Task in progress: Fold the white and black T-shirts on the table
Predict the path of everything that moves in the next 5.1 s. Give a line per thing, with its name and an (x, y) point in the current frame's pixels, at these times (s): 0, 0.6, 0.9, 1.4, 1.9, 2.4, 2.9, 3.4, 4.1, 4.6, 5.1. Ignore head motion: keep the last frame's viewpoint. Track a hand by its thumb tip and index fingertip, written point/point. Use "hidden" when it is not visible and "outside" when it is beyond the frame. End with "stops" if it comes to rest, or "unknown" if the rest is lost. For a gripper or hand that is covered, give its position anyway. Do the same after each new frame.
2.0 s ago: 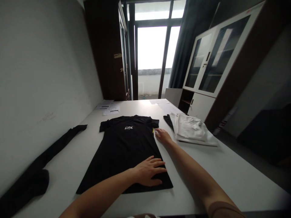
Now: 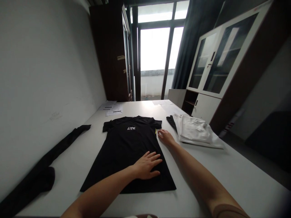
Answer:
left hand: (162, 177)/(164, 162) (160, 174)/(162, 159) (166, 187)/(169, 168) (162, 175)/(161, 157) (163, 180)/(165, 162) (151, 160)/(150, 148) (165, 189)/(167, 168) (142, 146)/(144, 142) (112, 140)/(110, 136) (134, 135)/(134, 131) (116, 133)/(113, 130)
right hand: (159, 135)/(158, 133) (159, 135)/(158, 134) (159, 135)/(158, 134) (159, 135)/(158, 134) (159, 135)/(158, 134) (159, 135)/(158, 134) (159, 135)/(158, 133) (144, 143)/(142, 137) (144, 143)/(144, 137) (136, 136)/(135, 131) (143, 133)/(145, 128)

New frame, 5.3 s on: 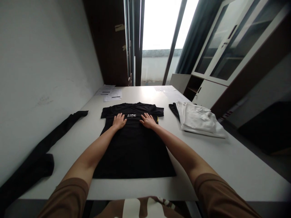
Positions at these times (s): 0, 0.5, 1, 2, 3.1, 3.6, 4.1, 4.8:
left hand: (126, 119)/(125, 115) (134, 118)/(131, 114) (144, 133)/(145, 125) (162, 163)/(167, 149) (151, 177)/(159, 159) (133, 144)/(137, 133) (124, 179)/(134, 159) (117, 145)/(121, 136)
right hand: (140, 121)/(141, 115) (141, 120)/(141, 115) (146, 118)/(143, 116) (150, 121)/(147, 118) (150, 123)/(148, 120) stops

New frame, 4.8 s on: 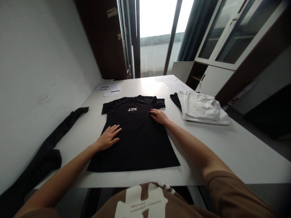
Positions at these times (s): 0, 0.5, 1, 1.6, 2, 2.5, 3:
left hand: (119, 138)/(122, 129) (137, 156)/(145, 145) (146, 144)/(150, 131) (152, 127)/(154, 119) (161, 153)/(166, 139) (163, 129)/(162, 120) (180, 190)/(191, 171)
right hand: (151, 115)/(149, 112) (151, 115)/(149, 112) (152, 114)/(150, 112) (160, 112)/(157, 112) stops

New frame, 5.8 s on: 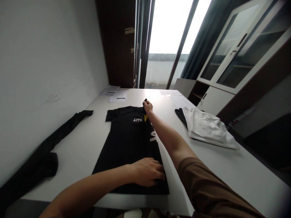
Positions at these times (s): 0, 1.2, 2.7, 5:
black printed T-shirt: (132, 139) (131, 141) (134, 141) (140, 140)
left hand: (158, 185)/(162, 182) (156, 191)/(158, 183) (138, 120)/(136, 115) (143, 178)/(150, 166)
right hand: (144, 102)/(143, 105) (147, 107)/(146, 106) stops

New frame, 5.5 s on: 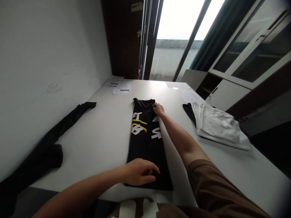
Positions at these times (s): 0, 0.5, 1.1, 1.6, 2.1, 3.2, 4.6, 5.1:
left hand: (154, 179)/(160, 174) (148, 171)/(151, 172) (149, 170)/(152, 171) (149, 173)/(157, 169) (136, 166)/(144, 164) (142, 167)/(146, 160) (128, 169)/(141, 158) (135, 159)/(142, 163)
right hand: (155, 107)/(153, 106) (152, 121)/(149, 121) (148, 134)/(145, 127) (148, 127)/(146, 122) (144, 125)/(142, 123) (136, 99)/(137, 97) (168, 177)/(157, 169) (166, 168)/(154, 160)

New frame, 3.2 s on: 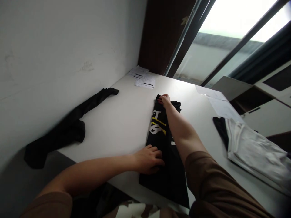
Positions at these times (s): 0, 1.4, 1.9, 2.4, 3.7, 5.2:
black printed T-shirt: (164, 138) (169, 144) (174, 146) (184, 172) (166, 138) (169, 141)
left hand: (158, 170)/(163, 165) (143, 166)/(160, 161) (157, 162)/(161, 167) (156, 170)/(156, 184) (166, 114)/(166, 107) (173, 153)/(181, 145)
right hand: (161, 95)/(162, 94) (186, 192)/(175, 179) (186, 182)/(175, 169) (208, 205)/(201, 208) (187, 123)/(185, 121) (177, 132)/(178, 124)

